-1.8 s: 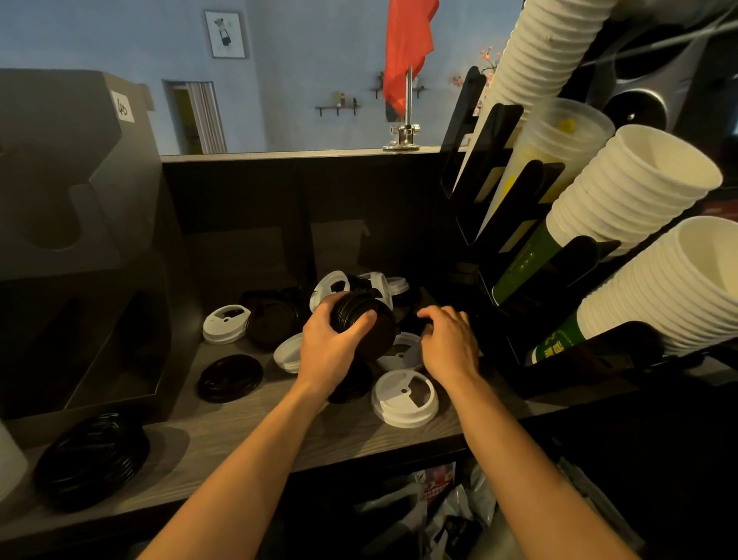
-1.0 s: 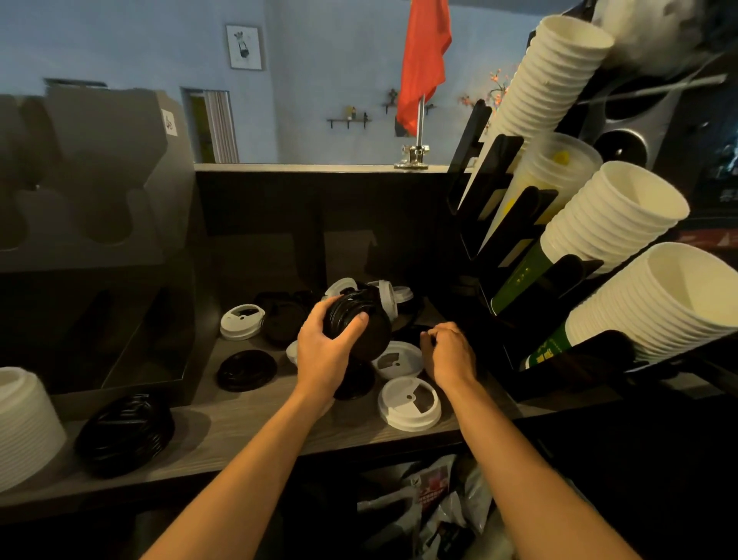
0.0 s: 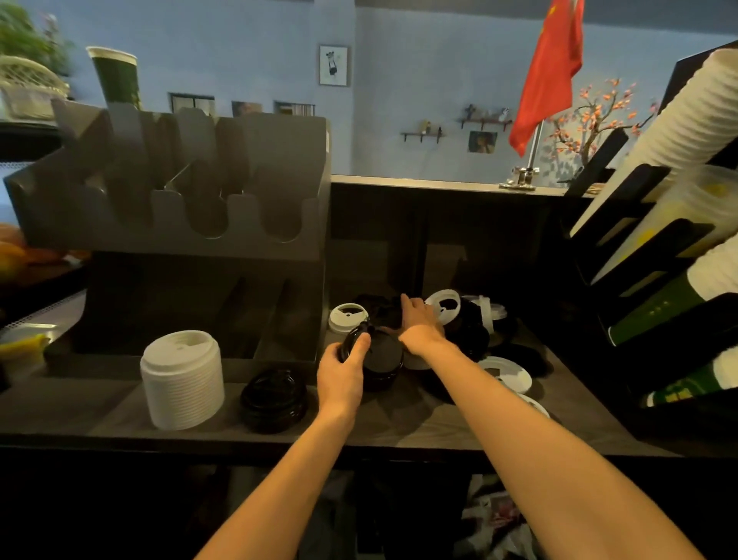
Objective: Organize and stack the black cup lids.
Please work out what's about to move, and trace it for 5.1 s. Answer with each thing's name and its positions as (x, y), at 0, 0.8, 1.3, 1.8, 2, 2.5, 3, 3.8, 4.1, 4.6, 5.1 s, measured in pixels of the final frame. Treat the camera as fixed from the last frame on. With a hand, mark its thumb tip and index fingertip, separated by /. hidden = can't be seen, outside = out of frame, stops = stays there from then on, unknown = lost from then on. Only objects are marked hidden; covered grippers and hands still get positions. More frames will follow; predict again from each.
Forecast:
black cup lid: (384, 314) (384, 315) (372, 316) (376, 310) (400, 309) (408, 327) (381, 343) (377, 355) hidden hidden hidden
black cup lid: hidden hidden hidden hidden hidden hidden hidden hidden (374, 314) (367, 318) (408, 317)
left hand: (364, 332)/(362, 342) (364, 334)/(355, 342) (363, 334)/(354, 342) (356, 331)/(347, 338) (357, 332)/(351, 341) (362, 330)/(351, 335) (362, 329)/(355, 331) (367, 341)/(359, 337) (351, 336)/(346, 342) stops
right hand: (385, 328)/(405, 295) (387, 331)/(402, 307) (379, 329)/(390, 307) (379, 319)/(382, 315) (401, 307)/(409, 292) (419, 319)/(422, 305) (386, 337)/(399, 330) (382, 350)/(380, 328) (376, 328)/(371, 317) (370, 330)/(373, 326) (418, 323)/(426, 302)

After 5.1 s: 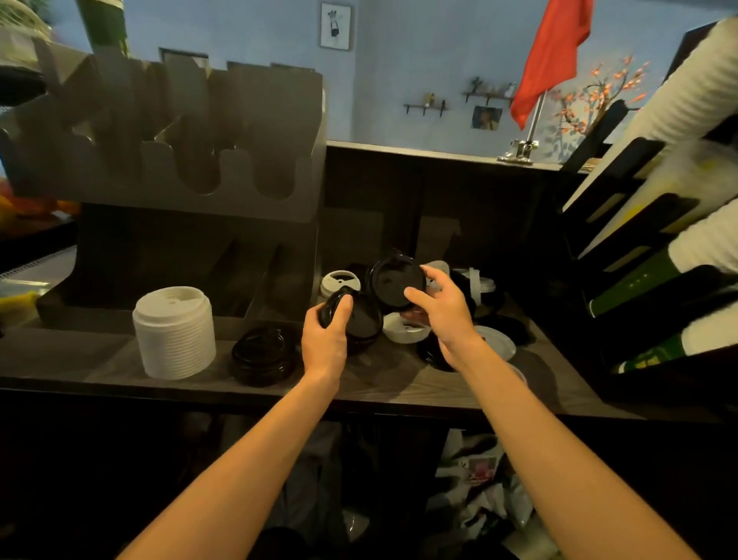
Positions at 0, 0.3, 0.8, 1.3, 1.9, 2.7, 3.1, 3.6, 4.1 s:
stack of black cup lids: (353, 320) (358, 318) (363, 322) (342, 293) (141, 271) (64, 323) (80, 348) (101, 346) (113, 344)
black cup lid: (397, 283) (376, 306) (367, 319) hidden hidden hidden hidden hidden hidden
left hand: (348, 296)/(338, 302) (348, 289)/(340, 294) (360, 299)/(353, 296) (341, 279)/(328, 265) (142, 268)/(142, 264) (33, 289)/(46, 316) (60, 306)/(77, 323) (87, 322)/(82, 314) (71, 304)/(51, 288)
right hand: (406, 288)/(415, 270) (391, 307)/(387, 301) (380, 317)/(387, 301) (362, 287)/(372, 269) (169, 270)/(198, 249) (34, 340)/(80, 295) (60, 344)/(98, 322) (125, 324)/(147, 286) (119, 303)/(149, 272)

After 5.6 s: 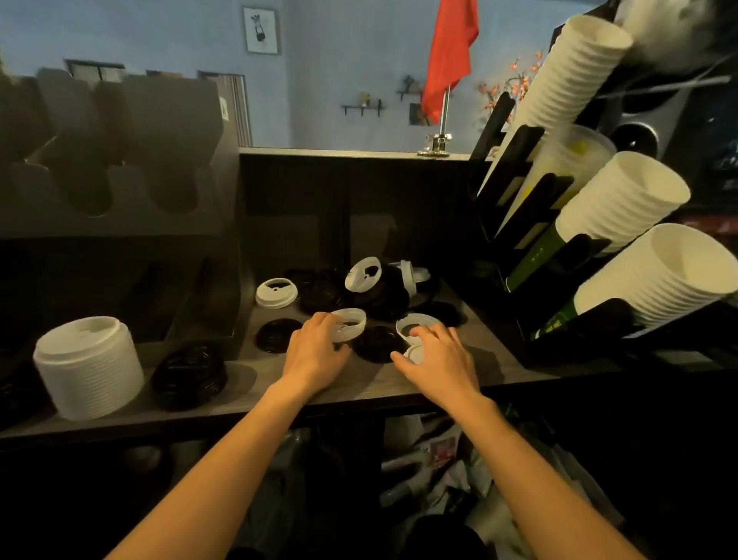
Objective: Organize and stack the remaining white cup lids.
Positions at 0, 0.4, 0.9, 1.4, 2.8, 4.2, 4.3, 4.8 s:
nested white cup lids: (347, 324) (337, 318) (326, 308) (327, 312) (333, 331) (338, 279) (334, 279) (320, 284)
white cup lid: (415, 352) (409, 354) (368, 315) (341, 312) (335, 330) hidden hidden hidden
white cup lid: (417, 326) (417, 326) (417, 326) (417, 326) (417, 326) (341, 278) (336, 278) hidden
left hand: (346, 345)/(342, 319) (335, 314)/(329, 304) (320, 312)/(315, 313) (318, 309)/(328, 316) (335, 307)/(336, 319) (327, 263)/(332, 267) (324, 266)/(328, 267) (319, 274)/(305, 274)
right hand: (393, 350)/(410, 328) (382, 359)/(407, 327) (345, 328)/(375, 288) (323, 324)/(346, 285) (345, 312)/(344, 289) (348, 276)/(359, 266) (342, 275)/(354, 257) (350, 307)/(351, 287)

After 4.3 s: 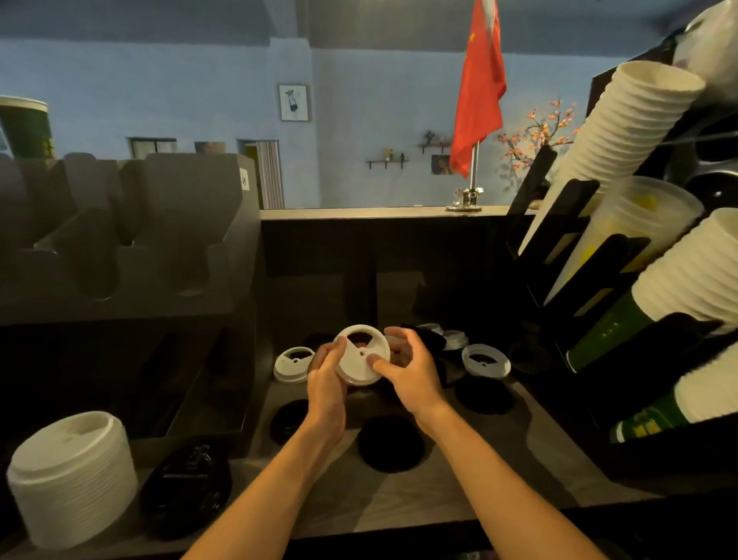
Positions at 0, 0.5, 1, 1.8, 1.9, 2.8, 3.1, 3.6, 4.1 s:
nested white cup lids: (360, 357) (343, 361) (340, 358) (359, 358) (358, 356) (362, 359) (350, 357) (301, 355) (296, 356)
white cup lid: (390, 351) (385, 351) (388, 337) (368, 352) (365, 352) (363, 354) (351, 354) hidden hidden
left hand: (348, 342)/(353, 343) (343, 350)/(327, 349) (339, 344)/(319, 343) (341, 341)/(350, 343) (337, 346)/(350, 345) (362, 347)/(356, 343) (347, 346)/(344, 347) (297, 346)/(304, 358) (290, 346)/(300, 364)
right hand: (368, 354)/(382, 331) (378, 387)/(379, 361) (398, 336)/(403, 334) (378, 347)/(385, 344) (376, 348)/(388, 356) (371, 353)/(378, 330) (365, 345)/(371, 331) (310, 372)/(311, 333) (296, 371)/(300, 343)

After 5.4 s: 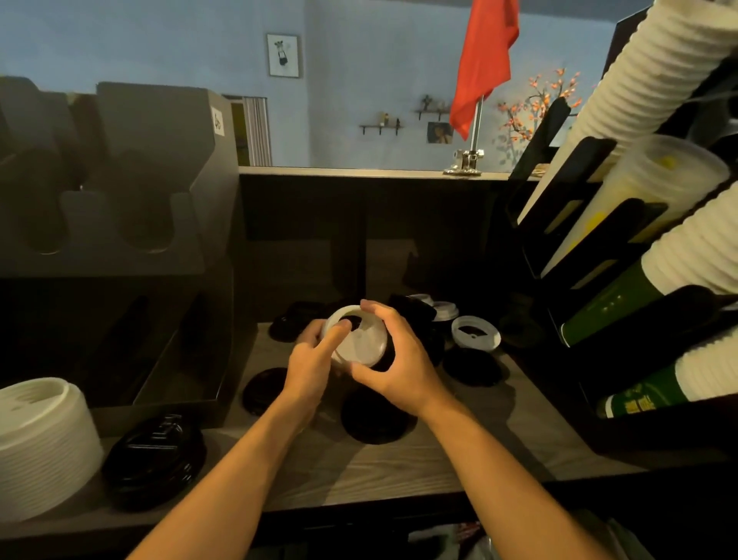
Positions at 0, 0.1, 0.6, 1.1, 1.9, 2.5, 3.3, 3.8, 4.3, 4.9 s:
nested white cup lids: (353, 339) (357, 338) (391, 310) (398, 309) (384, 302) (409, 299) (360, 292) (353, 293) (357, 289) (375, 296)
white cup lid: (475, 333) (475, 333) (448, 311) (451, 331) (432, 290) (413, 299) hidden hidden hidden hidden
black cup lid: (415, 315) (415, 315) (415, 315) hidden hidden hidden (412, 309) (378, 324) (374, 330) (382, 341)
left hand: (351, 319)/(349, 324) (352, 320)/(351, 321) (394, 297)/(385, 296) (398, 295)/(388, 298) (393, 288)/(372, 290) (414, 298)/(401, 289) (365, 286)/(343, 283) (350, 281)/(339, 286) (350, 280)/(346, 280) (372, 288)/(365, 287)
right hand: (348, 360)/(362, 303) (360, 332)/(370, 300) (453, 310)/(456, 293) (461, 332)/(458, 325) (451, 294)/(467, 271) (428, 290)/(442, 285) (418, 301)/(430, 281) (366, 329)/(376, 312) (361, 329)/(368, 315) (413, 326)/(419, 301)

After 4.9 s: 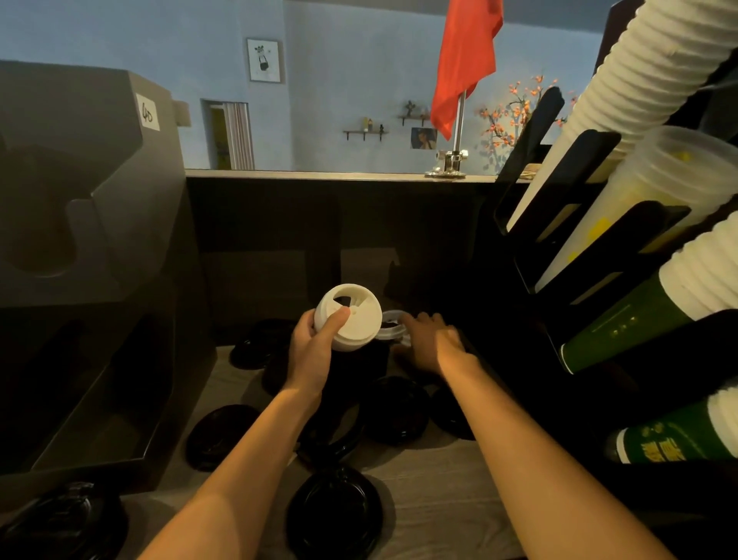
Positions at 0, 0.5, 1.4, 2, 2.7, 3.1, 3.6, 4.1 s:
nested white cup lids: (348, 316) (343, 317) (331, 316) (298, 335) (308, 340) (325, 344) (326, 346) (314, 350)
white cup lid: (391, 323) (390, 335) (391, 339) (357, 315) (319, 334) (332, 339) (332, 344) (316, 348)
left hand: (344, 308)/(337, 305) (338, 307)/(332, 305) (328, 307)/(315, 304) (299, 322)/(278, 318) (301, 331)/(301, 324) (316, 338)/(315, 328) (318, 344)/(321, 330) (309, 348)/(310, 328)
right hand: (394, 346)/(401, 317) (385, 354)/(396, 321) (411, 334)/(415, 320) (372, 316)/(378, 311) (313, 371)/(318, 340) (341, 337)/(348, 303) (345, 332)/(353, 301) (331, 341)/(333, 305)

